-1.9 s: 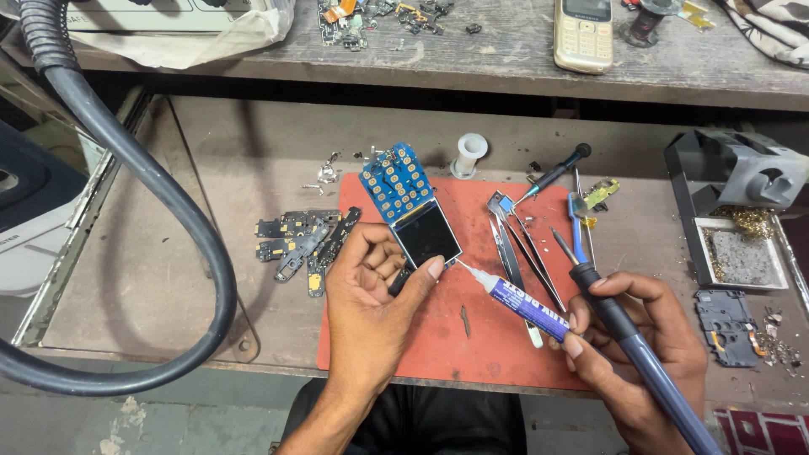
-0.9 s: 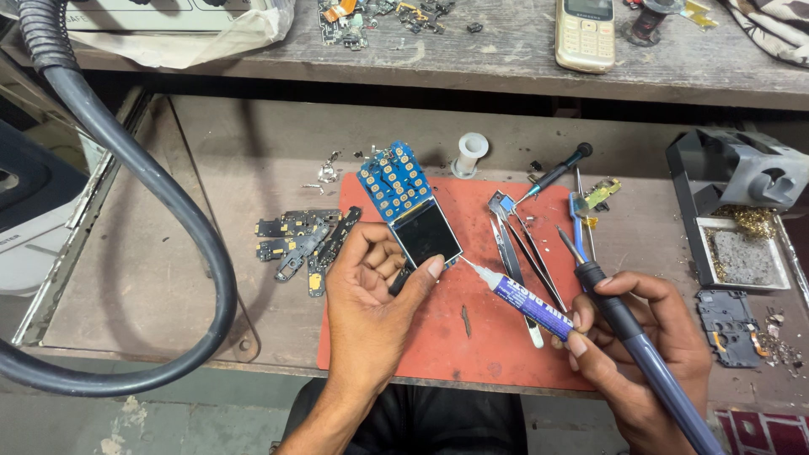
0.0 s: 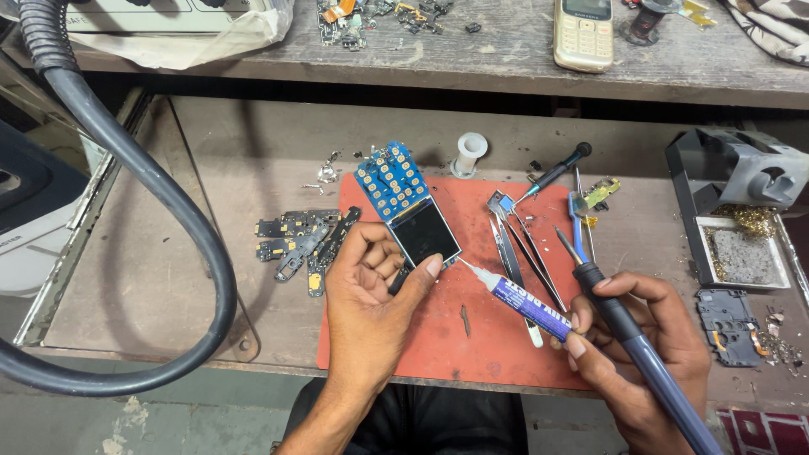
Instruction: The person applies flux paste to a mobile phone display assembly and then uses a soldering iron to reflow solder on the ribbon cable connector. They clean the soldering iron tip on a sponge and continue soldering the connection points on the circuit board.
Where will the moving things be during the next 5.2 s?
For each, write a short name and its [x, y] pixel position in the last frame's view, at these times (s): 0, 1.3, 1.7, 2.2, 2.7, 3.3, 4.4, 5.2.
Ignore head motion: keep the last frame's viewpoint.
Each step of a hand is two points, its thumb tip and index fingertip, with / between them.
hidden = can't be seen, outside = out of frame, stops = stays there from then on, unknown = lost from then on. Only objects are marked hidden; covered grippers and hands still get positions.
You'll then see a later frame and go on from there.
flux paste syringe: [533, 310] [546, 301] [627, 276] [627, 268] [619, 262] stops
blue-handled soldering iron: [636, 345] [649, 348] [716, 348] [686, 340] [716, 356] [671, 358] [632, 366] [617, 343]
right hand: [574, 340]/[604, 287] [583, 336]/[626, 285] [652, 310]/[707, 284] [637, 299]/[683, 273] [675, 320]/[677, 300] [638, 326]/[605, 295] [583, 347]/[589, 324] [572, 301]/[584, 276]

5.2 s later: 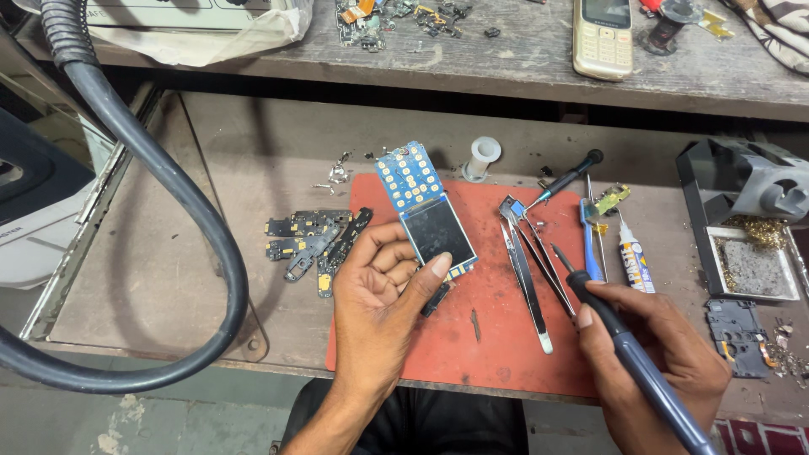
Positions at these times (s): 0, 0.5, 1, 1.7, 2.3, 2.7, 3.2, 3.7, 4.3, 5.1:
blue phone circuit board with display: [427, 211] [427, 211] [427, 212] [435, 214] [441, 219] [441, 219] [442, 218] [441, 231] [431, 227] [432, 219]
blue-handled soldering iron: [631, 353] [613, 361] [615, 371] [688, 354] [643, 298] [642, 297] [639, 299] [641, 304] [650, 309] [688, 317]
black and silver tweezers: [525, 283] [525, 283] [525, 283] [525, 283] [525, 283] [525, 283] [525, 283] [525, 283] [525, 283] [534, 316]
left hand: [444, 264]/[427, 231] [444, 264]/[427, 231] [444, 264]/[427, 231] [450, 267]/[433, 234] [452, 272]/[440, 240] [452, 271]/[440, 240] [453, 271]/[441, 240] [447, 273]/[430, 227] [446, 266]/[419, 237] [542, 287]/[531, 270]
right hand: [586, 309]/[599, 284] [571, 324]/[584, 296] [573, 340]/[584, 314] [657, 311]/[630, 295] [585, 245]/[580, 242] [584, 247]/[578, 244] [578, 247]/[572, 240] [582, 247]/[578, 239] [589, 248]/[583, 243] [658, 260]/[626, 259]

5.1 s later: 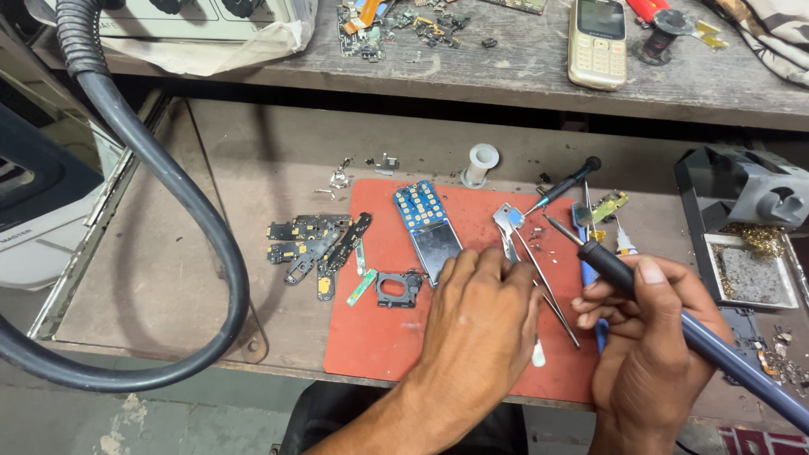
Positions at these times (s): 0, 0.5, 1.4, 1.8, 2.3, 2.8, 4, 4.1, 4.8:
blue-handled soldering iron: [683, 325] [705, 331] [696, 340] [700, 346] [690, 346] [680, 348] [707, 352] [704, 351] [697, 337]
black and silver tweezers: [531, 322] [518, 289] [502, 279] [508, 283] [505, 288] [500, 284] [537, 279] [539, 278] [529, 297]
left hand: [539, 294]/[528, 277] [523, 287]/[527, 268] [511, 274]/[520, 252] [519, 282]/[525, 259] [523, 280]/[525, 255] [523, 278]/[520, 258] [533, 280]/[546, 263] [536, 281]/[546, 263] [546, 286]/[553, 265]
right hand: [652, 268]/[622, 267] [683, 279]/[637, 277] [675, 301]/[638, 291] [672, 307]/[642, 291] [656, 317]/[639, 293] [638, 319]/[637, 303] [686, 320]/[670, 312] [685, 319]/[668, 311] [701, 307]/[660, 302]

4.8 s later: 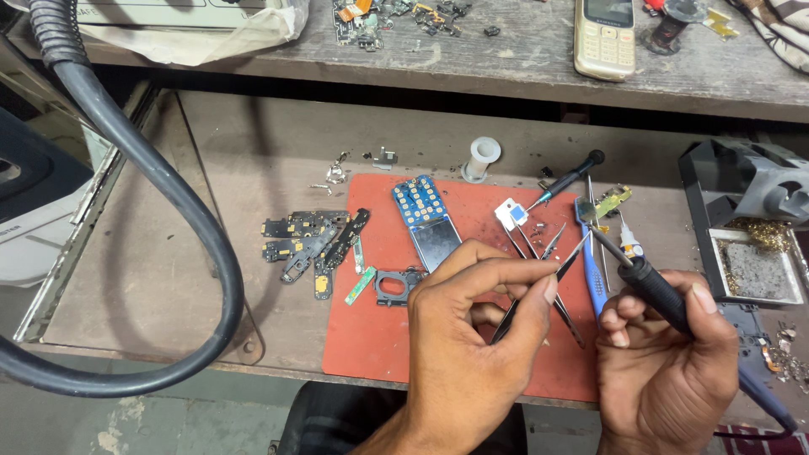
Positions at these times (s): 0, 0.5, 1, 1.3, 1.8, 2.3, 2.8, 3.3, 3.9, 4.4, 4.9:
blue-handled soldering iron: [702, 336] [702, 338] [691, 345] [684, 348] [689, 351] [698, 353] [702, 355] [693, 354] [702, 360] stops
black and silver tweezers: [531, 297] [529, 295] [540, 274] [545, 262] [530, 259] [511, 252] [511, 270] [542, 321] [494, 288] [490, 288] [500, 292]
left hand: [549, 286]/[556, 264] [555, 284]/[556, 263] [549, 272]/[549, 251] [550, 269]/[548, 249] [533, 249]/[531, 234] [533, 251]/[534, 233] [531, 270]/[537, 249] [559, 314]/[568, 297] [510, 279]/[516, 264] [508, 279]/[514, 260] [516, 288]/[523, 272]
right hand: [706, 306]/[664, 300] [717, 299]/[667, 307] [683, 314]/[665, 309] [659, 322]/[662, 307] [684, 326]/[667, 317] [706, 329]/[672, 323] [709, 326]/[671, 326] [688, 314]/[647, 320] [695, 318]/[651, 325] [680, 323]/[647, 323] [674, 326]/[638, 321]

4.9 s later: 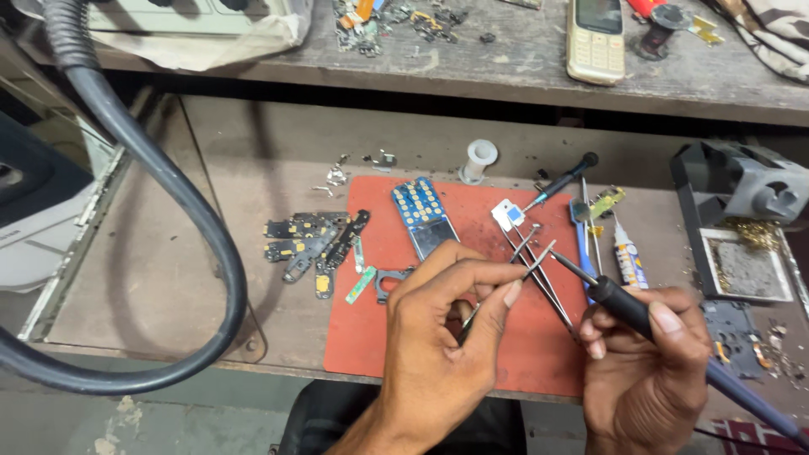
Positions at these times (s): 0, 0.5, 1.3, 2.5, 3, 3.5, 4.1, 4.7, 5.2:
blue-handled soldering iron: [691, 356] [699, 353] [703, 339] [728, 357] [739, 357] [799, 370] outside outside outside
black and silver tweezers: [498, 291] [509, 284] [529, 292] [513, 274] [533, 257] [562, 242] [538, 237] [513, 231] [513, 231]
left hand: [513, 286]/[520, 271] [513, 289]/[522, 264] [536, 299]/[546, 270] [524, 274]/[529, 258] [535, 276]/[528, 268] [555, 257]/[545, 238] [505, 242]/[504, 218] [598, 250]/[636, 214] [740, 210]/[796, 156]
right hand: [667, 323]/[633, 318] [721, 306]/[641, 297] [697, 304]/[653, 308] [728, 318]/[672, 330] [734, 320]/[681, 333] [783, 331]/[743, 328] outside/[775, 331] outside outside

